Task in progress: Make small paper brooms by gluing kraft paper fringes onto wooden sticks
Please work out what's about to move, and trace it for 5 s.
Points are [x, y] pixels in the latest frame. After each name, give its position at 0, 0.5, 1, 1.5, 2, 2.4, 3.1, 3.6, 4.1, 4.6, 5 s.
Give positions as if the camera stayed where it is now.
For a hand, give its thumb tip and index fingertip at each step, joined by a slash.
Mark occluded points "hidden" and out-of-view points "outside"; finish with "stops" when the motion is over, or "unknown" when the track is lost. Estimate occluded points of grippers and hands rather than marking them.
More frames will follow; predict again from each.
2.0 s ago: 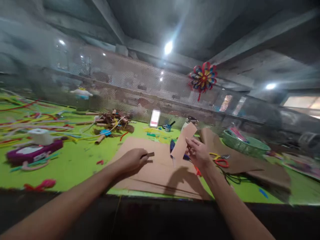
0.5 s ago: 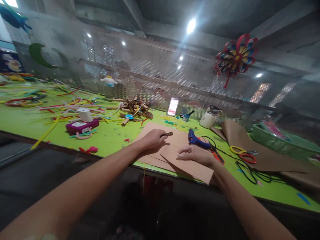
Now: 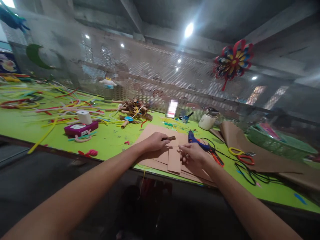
short wooden stick: [170, 139] [171, 139] [173, 141] [173, 144] [174, 143] [173, 145] [172, 144] [172, 142] [174, 146] stops
blue hot glue gun: [195, 141] [195, 141] [195, 141] [195, 141] [195, 141] [195, 141] [194, 135] [218, 123] [199, 140] stops
left hand: [170, 142]/[169, 145] [169, 141]/[168, 144] [173, 144]/[170, 146] [169, 146]/[169, 148] [170, 146]/[171, 147] [170, 147]/[170, 148] [170, 146]/[169, 147] [169, 146]/[168, 147] [172, 148]/[172, 148] stops
right hand: [177, 147]/[181, 155] [186, 158]/[185, 159] [177, 159]/[172, 157] [209, 130]/[205, 135] [189, 143]/[179, 143] [219, 155]/[214, 153] [197, 143]/[195, 141] [213, 128]/[208, 128] [201, 144]/[198, 151] [199, 145]/[199, 155] [198, 145]/[198, 154]

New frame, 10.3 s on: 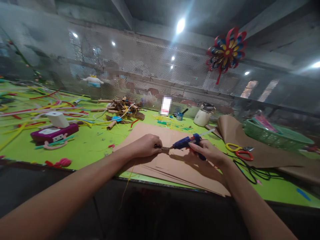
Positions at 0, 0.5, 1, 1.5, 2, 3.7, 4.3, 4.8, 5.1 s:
kraft paper strip: [163, 157] [163, 157] [163, 157] [180, 157] [169, 153] hidden [173, 157] stops
short wooden stick: [165, 149] [164, 145] [163, 144] [165, 141] [169, 149] hidden [170, 146] [170, 148] [170, 149]
blue hot glue gun: [189, 142] [193, 139] [193, 137] [190, 136] [178, 131] [176, 126] [200, 140] [196, 143] [197, 140]
left hand: [163, 150]/[162, 151] [162, 147]/[161, 148] [162, 146]/[163, 148] [165, 144]/[169, 142] [168, 152]/[175, 151] unknown
right hand: [189, 145]/[192, 155] [194, 140]/[195, 151] [194, 138]/[194, 148] [191, 135]/[187, 139] [177, 132]/[175, 140] [176, 126]/[173, 134] [200, 141]/[195, 147] [197, 145]/[194, 153] [198, 142]/[192, 146]

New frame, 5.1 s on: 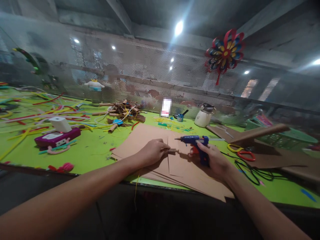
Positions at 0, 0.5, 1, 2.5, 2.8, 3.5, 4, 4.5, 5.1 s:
short wooden stick: [171, 151] [172, 156] stops
blue hot glue gun: [198, 142] [199, 144] [200, 151] [199, 151] [199, 152] [197, 151] stops
left hand: [168, 151]/[170, 152] [169, 154]/[168, 156] [169, 157]/[168, 158] [169, 157]/[170, 157] stops
right hand: [199, 143]/[193, 147] [199, 146]/[195, 153] [203, 154]/[200, 160] [200, 154]/[203, 166] [200, 155]/[203, 166] [198, 154]/[199, 165] [197, 155]/[199, 164] [198, 154]/[200, 165] [198, 154]/[201, 165]

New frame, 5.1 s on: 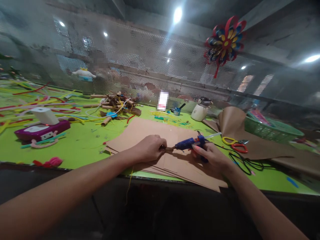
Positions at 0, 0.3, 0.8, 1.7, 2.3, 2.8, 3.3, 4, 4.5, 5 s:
right hand: [194, 147]/[197, 158] [197, 148]/[201, 158] [198, 148]/[202, 158] [198, 153]/[196, 156] [197, 153]/[198, 157] [196, 155]/[197, 159] [195, 155]/[197, 159] [198, 152]/[201, 158] stops

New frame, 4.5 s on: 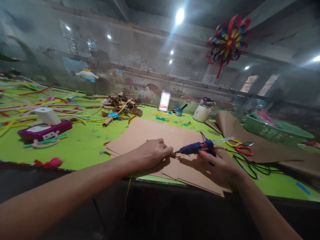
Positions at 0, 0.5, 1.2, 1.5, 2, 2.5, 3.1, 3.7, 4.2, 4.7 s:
kraft paper strip: [171, 161] [171, 161] [171, 161] [171, 161] [171, 161] [171, 161] [171, 161] [169, 156] [170, 147] [165, 135]
short wooden stick: [171, 155] [172, 155] [172, 155] [173, 155] [172, 155] [171, 150] [167, 141] [168, 142] [166, 140] [161, 136]
blue hot glue gun: [199, 148] [202, 148] [202, 146] [202, 146] [204, 147] [220, 132] [194, 134] hidden hidden hidden
left hand: [167, 157]/[167, 156] [167, 158]/[167, 157] [168, 158]/[168, 158] [167, 159]/[168, 158] [167, 158]/[168, 158] [166, 152]/[164, 152] [165, 143]/[162, 145] [165, 145]/[164, 146] [161, 144]/[161, 145] [159, 138]/[160, 139]
right hand: [201, 152]/[201, 159] [200, 153]/[202, 159] [198, 152]/[196, 156] [200, 152]/[202, 159] [200, 152]/[204, 161] [209, 138]/[204, 144] [192, 138]/[190, 132] [178, 135]/[178, 136] [172, 129]/[171, 128] [172, 126]/[171, 130]

